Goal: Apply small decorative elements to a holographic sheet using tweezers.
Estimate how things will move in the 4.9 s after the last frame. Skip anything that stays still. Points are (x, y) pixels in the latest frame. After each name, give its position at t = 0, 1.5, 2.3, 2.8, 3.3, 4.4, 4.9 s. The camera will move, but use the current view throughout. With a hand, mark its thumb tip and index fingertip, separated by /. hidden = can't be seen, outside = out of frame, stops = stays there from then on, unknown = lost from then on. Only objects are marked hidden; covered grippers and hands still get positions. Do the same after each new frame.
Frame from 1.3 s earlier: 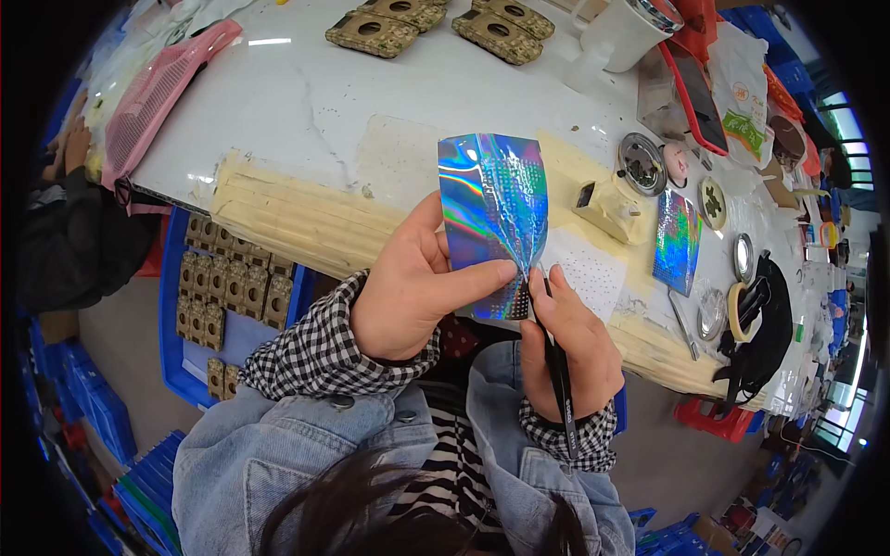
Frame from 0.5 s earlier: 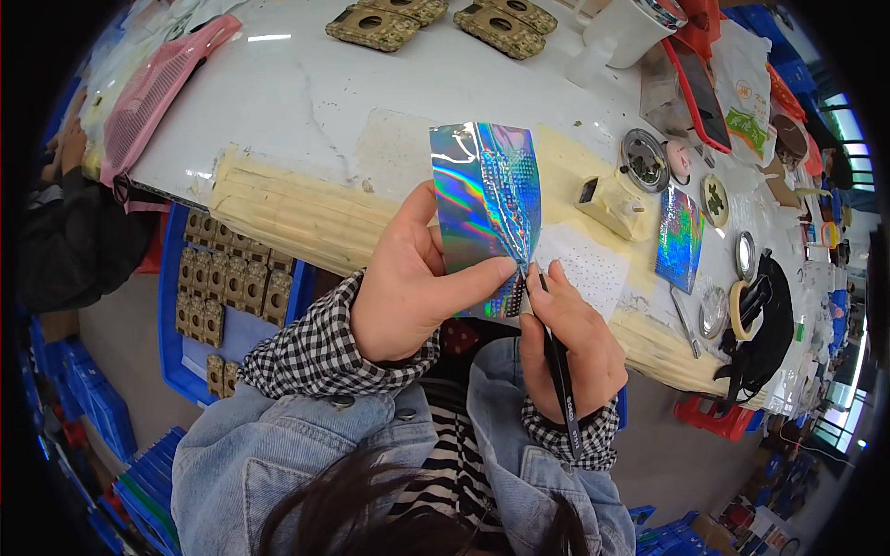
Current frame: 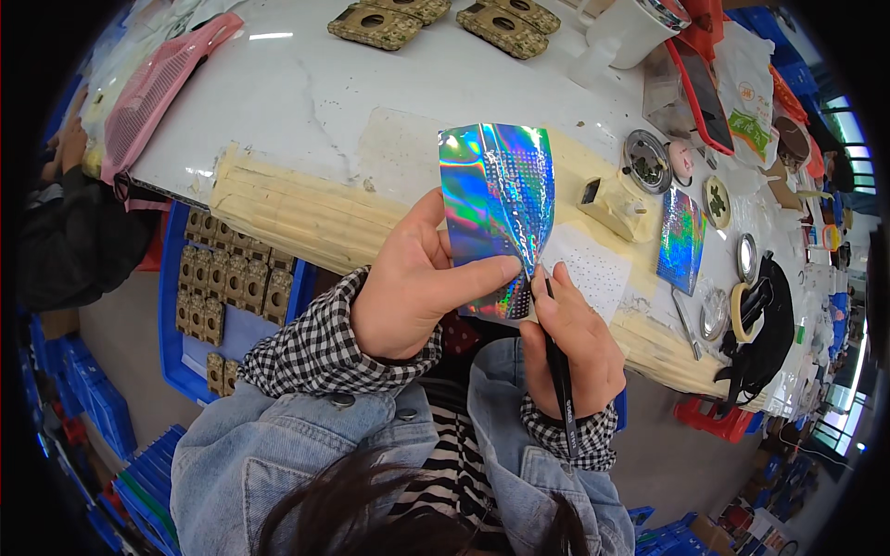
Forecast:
holographic sheet with dots: (496, 217) (500, 218) (499, 222) (499, 223) (498, 219) (472, 197) (505, 216)
black tweezers: (559, 370) (553, 372) (550, 387) (553, 384) (571, 391) (585, 350) (573, 375)
left hand: (509, 264)/(498, 197) (512, 268)/(508, 198) (513, 271)/(505, 199) (512, 271)/(507, 199) (505, 258)/(495, 191) (475, 225)/(461, 166) (508, 263)/(486, 187)
right hand: (513, 322)/(539, 295) (509, 325)/(535, 294) (511, 335)/(522, 306) (510, 335)/(524, 307) (525, 340)/(543, 313) (556, 310)/(559, 300) (521, 335)/(547, 310)

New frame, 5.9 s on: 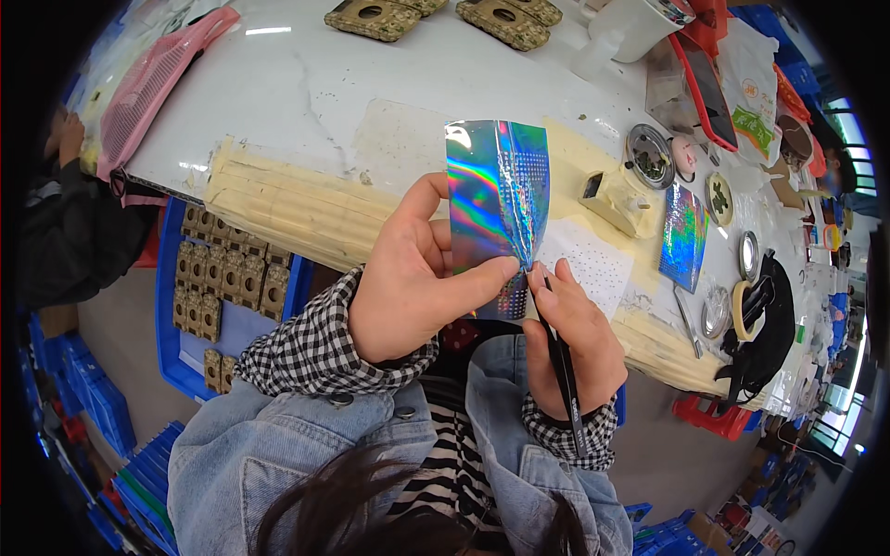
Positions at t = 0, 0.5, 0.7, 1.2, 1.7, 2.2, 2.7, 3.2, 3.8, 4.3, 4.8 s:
black tweezers: (562, 368) (552, 370) (543, 373) (546, 378) (547, 380) (550, 385) (550, 390) (562, 389) (559, 381) stops
right hand: (515, 316)/(540, 287) (502, 322)/(529, 285) (498, 327)/(516, 294) (496, 327)/(512, 291) (496, 334)/(514, 297) (498, 342)/(518, 301) (499, 342)/(519, 303) (505, 353)/(531, 312) (507, 335)/(528, 298) (514, 328)/(530, 296) (512, 325)/(525, 293)

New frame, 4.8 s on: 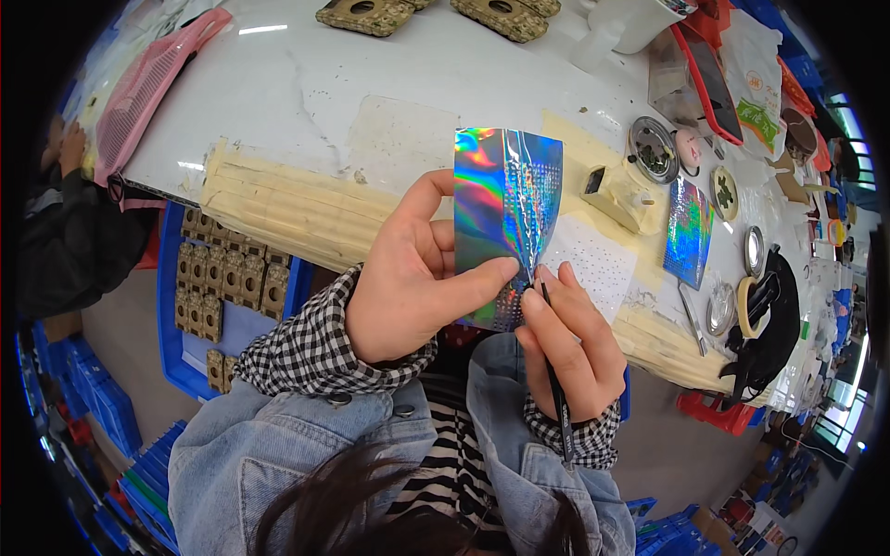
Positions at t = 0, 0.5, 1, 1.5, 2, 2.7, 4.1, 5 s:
holographic sheet with dots: (506, 222) (510, 230) (511, 235) (508, 231) (507, 229) (509, 230) (460, 193) (497, 226)
black tweezers: (556, 379) (553, 385) (555, 385) (555, 381) (556, 382) (550, 383) (597, 348) (559, 370)
left hand: (505, 267)/(484, 190) (509, 257)/(486, 193) (513, 257)/(495, 197) (513, 254)/(492, 192) (512, 252)/(491, 194) (511, 249)/(492, 195) (451, 198)/(438, 150) (500, 242)/(497, 203)
right hand: (511, 326)/(524, 294) (507, 336)/(519, 307) (514, 332)/(525, 306) (515, 327)/(523, 300) (512, 330)/(522, 299) (499, 338)/(515, 297) (565, 301)/(570, 281) (507, 327)/(530, 294)

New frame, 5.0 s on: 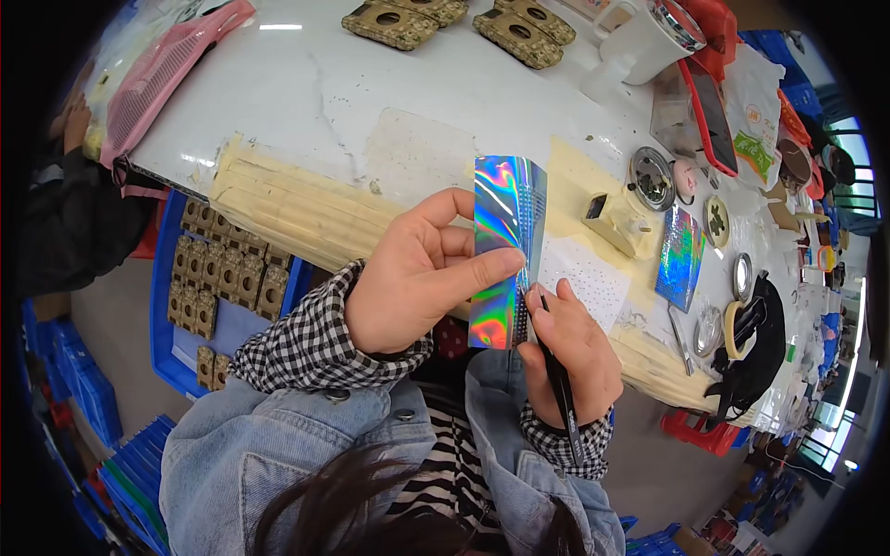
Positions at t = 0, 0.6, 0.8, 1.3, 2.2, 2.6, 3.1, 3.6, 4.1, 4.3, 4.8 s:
holographic sheet with dots: (506, 245) (505, 243) (506, 245) (513, 248) (508, 247) (507, 246) (507, 244) (506, 243) (509, 246) (509, 247) (478, 216)
black tweezers: (558, 381) (555, 381) (556, 382) (558, 384) (541, 393) (545, 393) (549, 389) (550, 387) (546, 391) (546, 391) (573, 367)
left hand: (509, 259)/(507, 223) (506, 262)/(501, 223) (506, 264)/(502, 221) (509, 266)/(502, 227) (508, 260)/(504, 223) (507, 256)/(500, 223) (509, 255)/(502, 221) (507, 253)/(501, 220) (509, 257)/(502, 221) (510, 258)/(503, 222) (463, 209)/(454, 175)
right hand: (509, 340)/(535, 309) (506, 339)/(531, 311) (507, 339)/(531, 311) (510, 341)/(530, 309) (493, 352)/(514, 312) (494, 355)/(516, 312) (495, 356)/(516, 309) (497, 357)/(517, 309) (495, 355)/(514, 310) (496, 356)/(514, 310) (532, 332)/(552, 297)

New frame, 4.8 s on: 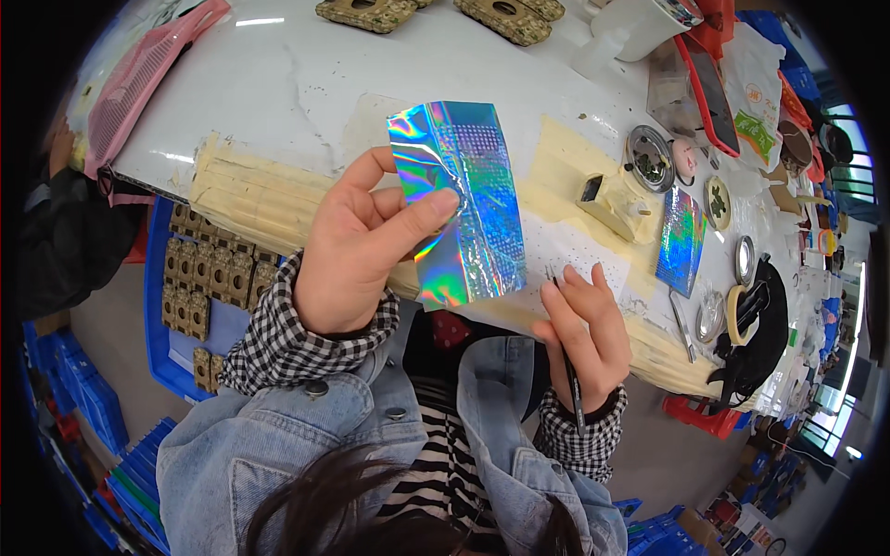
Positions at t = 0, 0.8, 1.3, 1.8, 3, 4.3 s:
holographic sheet with dots: (462, 203) (450, 198) (497, 231) (487, 234) stops
black tweezers: (570, 360) (568, 350) (554, 370) (546, 373) (545, 376) (539, 376)
left hand: (445, 196)/(436, 160) (433, 193)/(425, 154) (491, 245)/(488, 203) (489, 251)/(485, 197) (491, 252)/(481, 202) (490, 242)/(484, 201)
right hand: (526, 323)/(546, 286) (543, 304)/(546, 289) (501, 327)/(512, 303) (498, 327)/(505, 302) (500, 329)/(506, 304) (491, 330)/(502, 299)

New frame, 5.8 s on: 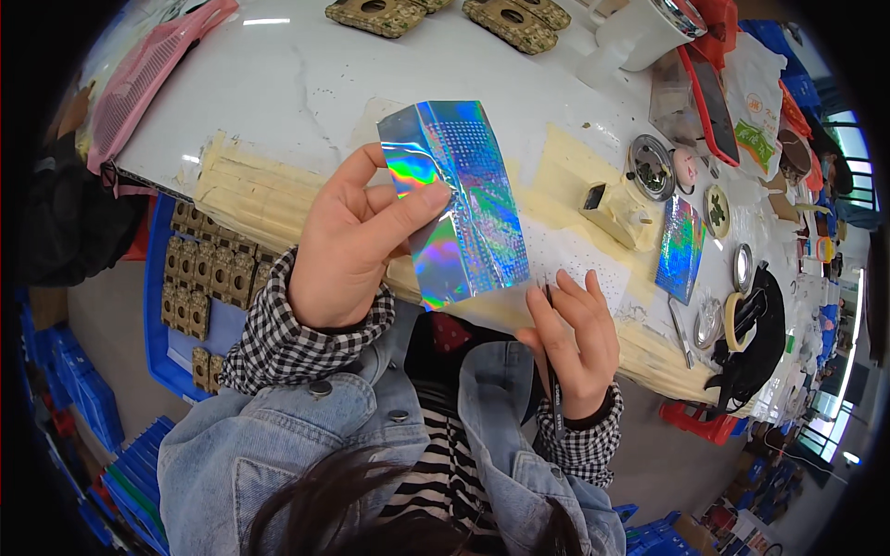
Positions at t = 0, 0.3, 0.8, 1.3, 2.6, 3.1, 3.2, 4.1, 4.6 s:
holographic sheet with dots: (458, 202) (445, 199) (447, 202) (492, 233) (487, 236) (498, 237) (498, 238) (446, 198) (443, 201)
black tweezers: (553, 366) (539, 350) (564, 354) (548, 386) (531, 379) (516, 375) (516, 375) (547, 353) (556, 355)
left hand: (438, 187)/(427, 153) (422, 184)/(417, 148) (425, 192)/(422, 151) (485, 242)/(489, 206) (491, 253)/(492, 208) (493, 253)/(492, 210) (493, 253)/(492, 210) (420, 191)/(418, 148) (420, 194)/(418, 152)
right hand: (514, 328)/(532, 290) (516, 312)/(520, 277) (540, 306)/(541, 285) (505, 341)/(509, 314) (493, 330)/(496, 300) (477, 338)/(491, 299) (477, 338)/(491, 298) (523, 314)/(535, 278) (535, 314)/(538, 293)

